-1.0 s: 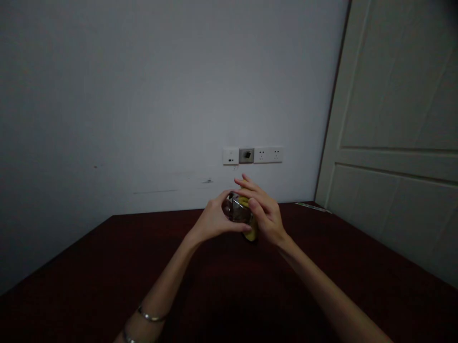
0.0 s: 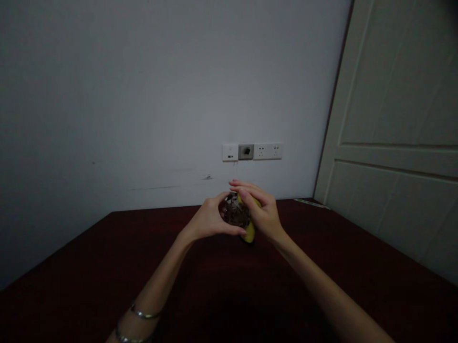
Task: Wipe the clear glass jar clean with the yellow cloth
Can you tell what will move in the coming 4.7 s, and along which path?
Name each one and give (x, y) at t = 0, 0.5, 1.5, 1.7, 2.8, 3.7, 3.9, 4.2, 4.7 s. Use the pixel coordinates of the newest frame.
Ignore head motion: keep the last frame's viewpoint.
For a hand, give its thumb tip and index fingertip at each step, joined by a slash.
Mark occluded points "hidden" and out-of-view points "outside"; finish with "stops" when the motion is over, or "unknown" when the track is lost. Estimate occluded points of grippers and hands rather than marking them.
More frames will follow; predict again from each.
yellow cloth: (249, 221) (254, 223) (253, 219) (246, 219) (245, 214) (249, 211) (249, 212) (247, 213) (251, 216)
left hand: (246, 234)/(240, 196) (247, 237)/(240, 197) (247, 229)/(239, 200) (245, 222)/(239, 196) (240, 206)/(237, 206) (239, 232)/(234, 185) (240, 233)/(234, 192) (243, 227)/(231, 188) (245, 230)/(237, 190)
right hand: (240, 194)/(229, 192) (238, 193)/(228, 192) (242, 192)/(236, 191) (237, 202)/(231, 197) (231, 227)/(235, 178) (233, 205)/(238, 177) (234, 203)/(235, 180) (244, 192)/(234, 178) (247, 188)/(234, 187)

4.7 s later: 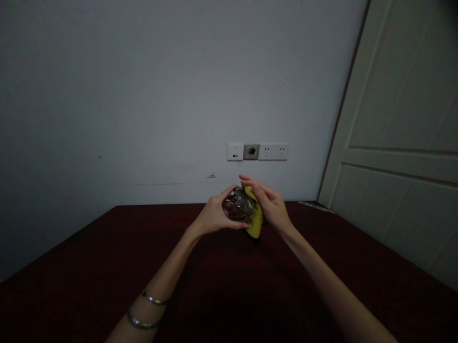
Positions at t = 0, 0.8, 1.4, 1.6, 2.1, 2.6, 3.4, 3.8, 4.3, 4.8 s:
yellow cloth: (255, 214) (252, 219) (254, 218) (250, 217) (252, 216) (253, 217) (252, 202) (256, 216) (251, 213) (251, 209)
left hand: (249, 228)/(241, 188) (246, 226)/(242, 191) (245, 227)/(239, 191) (247, 222)/(241, 190) (247, 223)/(244, 195) (247, 217)/(244, 196) (243, 213)/(242, 200) (250, 219)/(247, 199) (247, 212)/(245, 198) (246, 209)/(243, 202)
right hand: (252, 187)/(240, 185) (240, 201)/(232, 195) (244, 194)/(239, 190) (243, 197)/(239, 189) (245, 194)/(241, 187) (242, 203)/(236, 197) (240, 204)/(230, 195) (247, 195)/(241, 190) (247, 197)/(242, 190) (252, 203)/(245, 177)

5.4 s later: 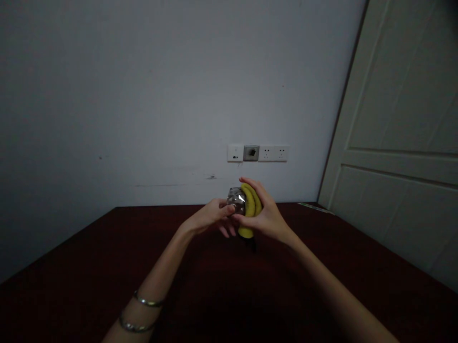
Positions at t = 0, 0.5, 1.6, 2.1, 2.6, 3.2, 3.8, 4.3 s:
clear glass jar: (236, 202) (241, 202) (239, 213) (236, 211) (235, 209) (237, 204) stops
yellow cloth: (250, 209) (253, 208) (255, 220) (254, 219) (254, 217) (252, 215) (252, 218) (252, 220)
left hand: (239, 210)/(239, 217) (242, 225)/(233, 182) (251, 238)/(248, 194) (250, 230)/(245, 195) (247, 227)/(243, 196) (251, 224)/(245, 194) stops
right hand: (236, 215)/(241, 179) (240, 196)/(243, 183) (242, 202)/(235, 199) (239, 199)/(232, 196) (236, 202)/(229, 198) (248, 195)/(241, 192) (240, 203)/(234, 198) (240, 197)/(234, 195)

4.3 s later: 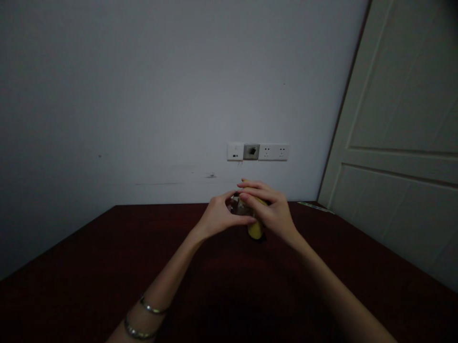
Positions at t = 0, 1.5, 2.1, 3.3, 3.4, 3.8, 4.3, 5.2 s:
yellow cloth: (256, 219) (256, 206) (258, 204) (260, 214) stops
left hand: (253, 220)/(249, 196) (251, 223)/(240, 184) (250, 223)/(247, 190) (255, 225)/(249, 186) (256, 226)/(250, 186) (253, 224)/(250, 186) (256, 221)/(245, 189) (255, 219)/(248, 195)
right hand: (243, 196)/(237, 194) (240, 208)/(245, 176) (242, 196)/(246, 173) (255, 191)/(246, 186) (256, 186)/(247, 185) (251, 190)/(243, 187) (254, 189)/(248, 183) (250, 194)/(243, 188)

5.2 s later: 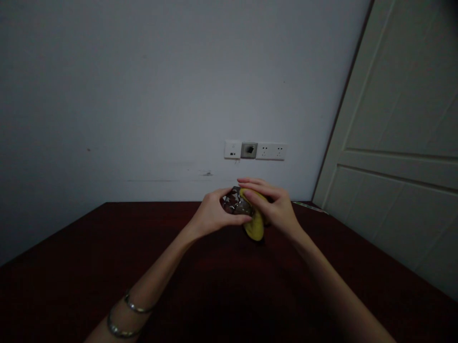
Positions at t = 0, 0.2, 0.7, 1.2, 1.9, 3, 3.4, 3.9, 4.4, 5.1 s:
yellow cloth: (255, 217) (250, 215) (248, 213) (247, 211) (252, 207) (250, 219) (251, 219) (255, 217) (254, 215) (248, 210)
left hand: (250, 219)/(243, 194) (250, 216)/(244, 194) (244, 211)/(241, 193) (237, 203)/(237, 201) (239, 225)/(235, 194) (244, 228)/(240, 186) (246, 228)/(241, 188) (248, 231)/(242, 189) (250, 226)/(244, 193) (245, 217)/(240, 191)
right hand: (244, 194)/(237, 188) (246, 198)/(240, 190) (241, 201)/(235, 194) (234, 218)/(234, 181) (237, 201)/(244, 177) (241, 198)/(233, 192) (243, 194)/(234, 189) (247, 188)/(239, 186) (250, 185)/(242, 182) (238, 207)/(228, 203)

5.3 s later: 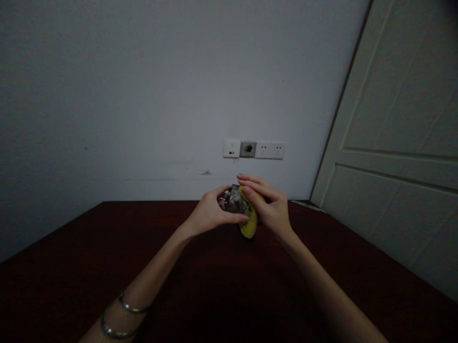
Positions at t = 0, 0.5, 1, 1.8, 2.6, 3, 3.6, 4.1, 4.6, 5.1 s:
yellow cloth: (250, 215) (251, 212) (253, 210) (250, 203) (253, 214) (252, 214) (254, 220) (248, 211) (239, 196) (248, 211)
left hand: (248, 219)/(242, 190) (247, 216)/(244, 193) (246, 209)/(242, 200) (240, 228)/(228, 176) (249, 235)/(244, 186) (249, 230)/(242, 187) (244, 224)/(243, 186) (246, 220)/(241, 193) (242, 218)/(244, 204) (249, 215)/(244, 195)
right hand: (245, 190)/(238, 184) (249, 186)/(241, 181) (250, 216)/(241, 176) (236, 197)/(246, 173) (253, 188)/(246, 184) (250, 187)/(240, 184) (242, 192)/(232, 188) (238, 202)/(228, 197) (229, 206)/(219, 202) (241, 201)/(236, 196)

